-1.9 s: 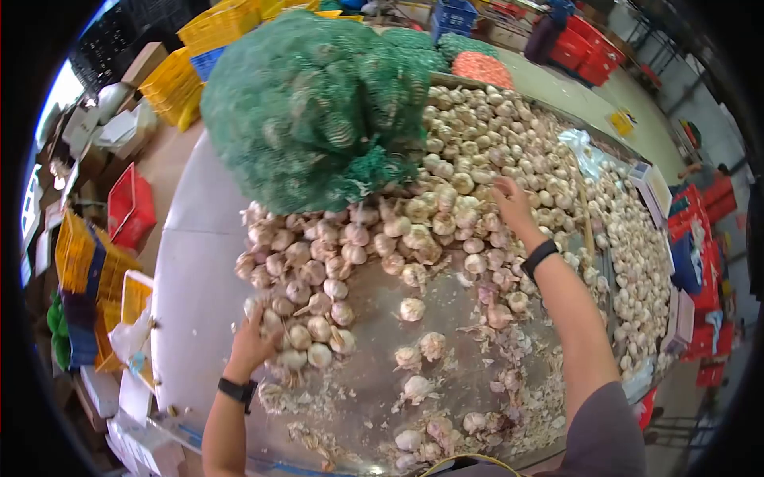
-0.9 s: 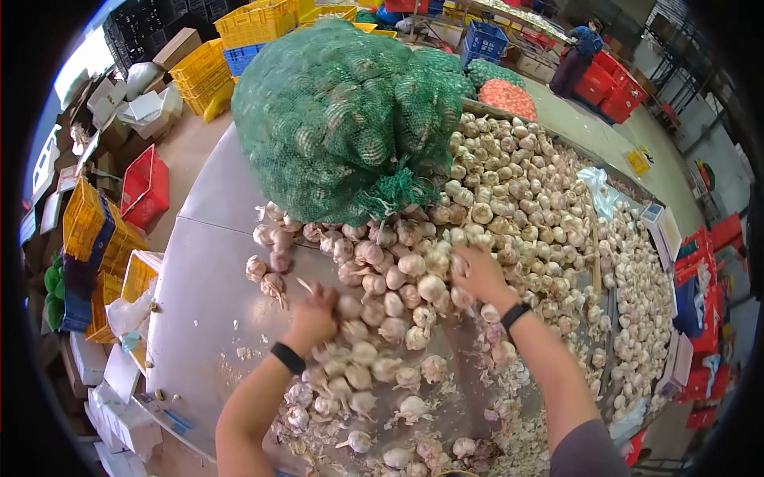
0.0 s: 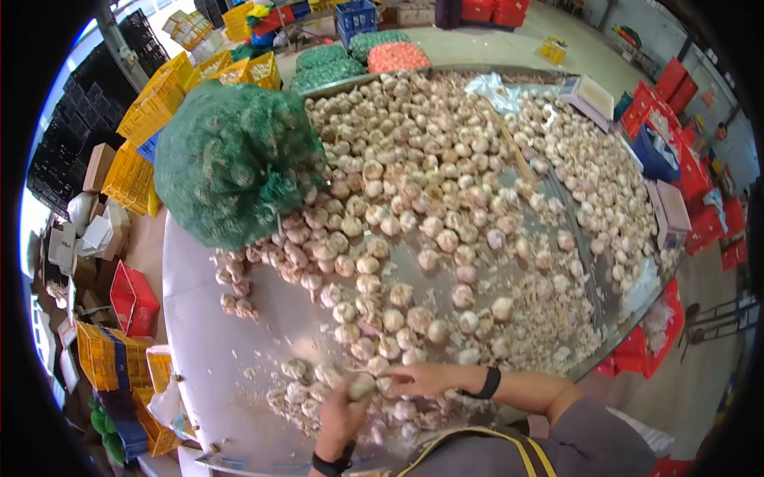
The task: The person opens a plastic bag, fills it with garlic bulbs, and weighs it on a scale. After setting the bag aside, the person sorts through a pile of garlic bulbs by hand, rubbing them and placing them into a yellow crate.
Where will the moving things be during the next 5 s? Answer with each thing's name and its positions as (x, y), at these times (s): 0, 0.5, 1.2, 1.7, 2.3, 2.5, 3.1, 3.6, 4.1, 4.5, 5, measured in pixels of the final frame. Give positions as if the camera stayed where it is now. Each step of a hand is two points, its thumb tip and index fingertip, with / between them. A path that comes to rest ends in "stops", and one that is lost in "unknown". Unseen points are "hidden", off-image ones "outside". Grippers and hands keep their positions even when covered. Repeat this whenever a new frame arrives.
cream garlic bulb: (361, 386) outside hidden hidden hidden hidden hidden hidden hidden hidden hidden
handful of garlic bulbs: hidden (463, 301) (493, 331) (429, 341) (476, 397) (483, 421) (613, 271) hidden hidden hidden hidden
white garlic bulb: hidden hidden hidden hidden (406, 412) (474, 417) (620, 272) hidden hidden hidden hidden
handful of garlic bulbs: hidden hidden hidden hidden hidden hidden (491, 361) (491, 361) (483, 365) (514, 352) (517, 378)
long-stemmed garlic bulb: hidden hidden hidden hidden hidden hidden hidden (466, 383) (460, 415) (453, 387) (522, 381)
left hand: (366, 396)/(353, 377) outside (400, 386)/(384, 372) (398, 403)/(392, 401) (423, 416)/(401, 403) (484, 430)/(474, 410) (480, 393)/(472, 379) (472, 387)/(463, 375) (449, 404)/(453, 396) (456, 396)/(447, 382) (524, 391)/(517, 367)
right hand: (391, 386)/(381, 374) (472, 315)/(469, 297) (486, 328)/(480, 323) (434, 351)/(421, 332) (464, 385)/(450, 391) (471, 381)/(453, 407) (624, 271)/(600, 257) (498, 350)/(489, 338) (490, 368)/(474, 355) (512, 328)/(491, 349) (513, 344)/(487, 371)

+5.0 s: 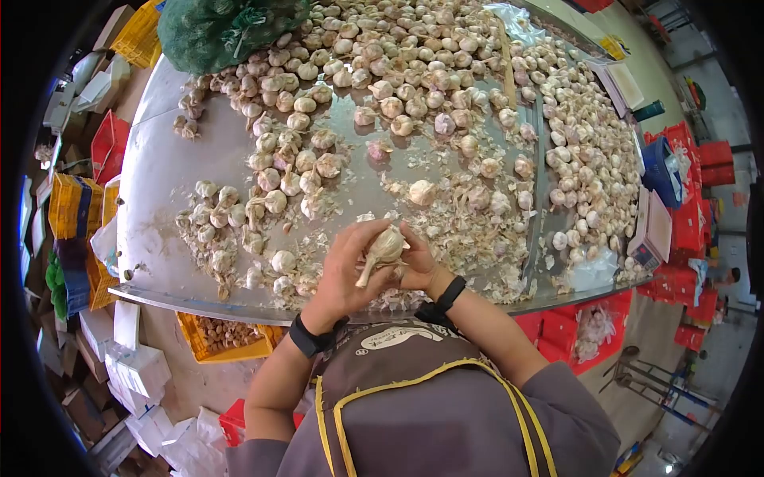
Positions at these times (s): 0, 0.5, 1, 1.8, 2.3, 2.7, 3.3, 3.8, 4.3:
handful of garlic bulbs: (394, 256) (402, 254) (571, 192) hidden hidden hidden hidden hidden hidden
long-stemmed garlic bulb: (386, 247) (368, 258) (389, 263) hidden hidden hidden hidden hidden hidden
cream garlic bulb: hidden hidden hidden (336, 278) (312, 284) (305, 293) (188, 342) hidden hidden
handful of garlic bulbs: hidden hidden hidden (429, 236) (367, 252) (366, 258) (377, 253) (355, 260) (320, 237)
left hand: (387, 266)/(383, 224) (383, 265)/(379, 243) (394, 274)/(393, 246) (330, 270)/(331, 266) (296, 267)/(317, 264) (287, 282)/(314, 271) (194, 337)/(180, 331) (255, 278)/(253, 265) (272, 282)/(269, 283)
right hand: (408, 220)/(367, 237) (415, 229)/(379, 245) (584, 201)/(558, 174) (422, 241)/(416, 226) (361, 233)/(345, 234) (367, 221)/(338, 233) (364, 230)/(351, 233) (361, 264)/(344, 245) (319, 250)/(306, 227)

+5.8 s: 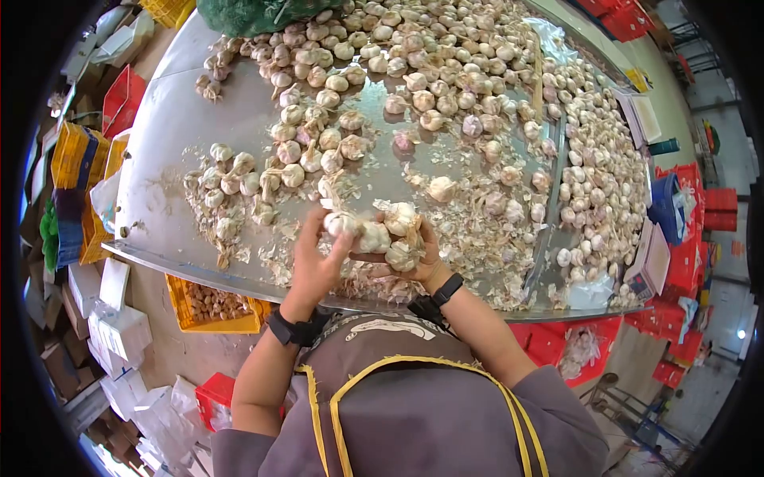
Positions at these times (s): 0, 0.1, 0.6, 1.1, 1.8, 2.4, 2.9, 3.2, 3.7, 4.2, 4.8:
handful of garlic bulbs: (399, 236) (404, 235) (404, 242) (586, 192) hidden hidden hidden hidden hidden hidden hidden
white garlic bulb: (343, 225) (351, 223) (388, 240) hidden hidden hidden hidden hidden hidden hidden hidden
handful of garlic bulbs: hidden hidden hidden hidden (344, 119) (349, 154) (373, 197) (538, 164) hidden hidden hidden
white garlic bulb: hidden hidden hidden hidden (261, 128) (281, 141) hidden hidden hidden hidden hidden
white garlic bulb with stem: hidden hidden hidden hidden hidden hidden hidden hidden (291, 91) (299, 89) (279, 103)
left hand: (344, 230)/(333, 210) (353, 228)/(344, 212) (388, 253)/(384, 219) (333, 203)/(325, 184) (255, 119)/(263, 117) (281, 152)/(282, 138) (360, 195)/(364, 157) (316, 138)/(314, 125) (291, 119)/(289, 107) (301, 93)/(296, 88) (279, 98)/(293, 100)
right hand: (424, 210)/(375, 215) (430, 210)/(380, 213) (435, 222)/(384, 223) (589, 209)/(590, 173) (345, 124)/(342, 106) (358, 166)/(346, 144) (387, 169)/(355, 175) (559, 168)/(539, 145) (384, 98)/(381, 82) (344, 103)/(342, 90) (336, 90)/(335, 88)

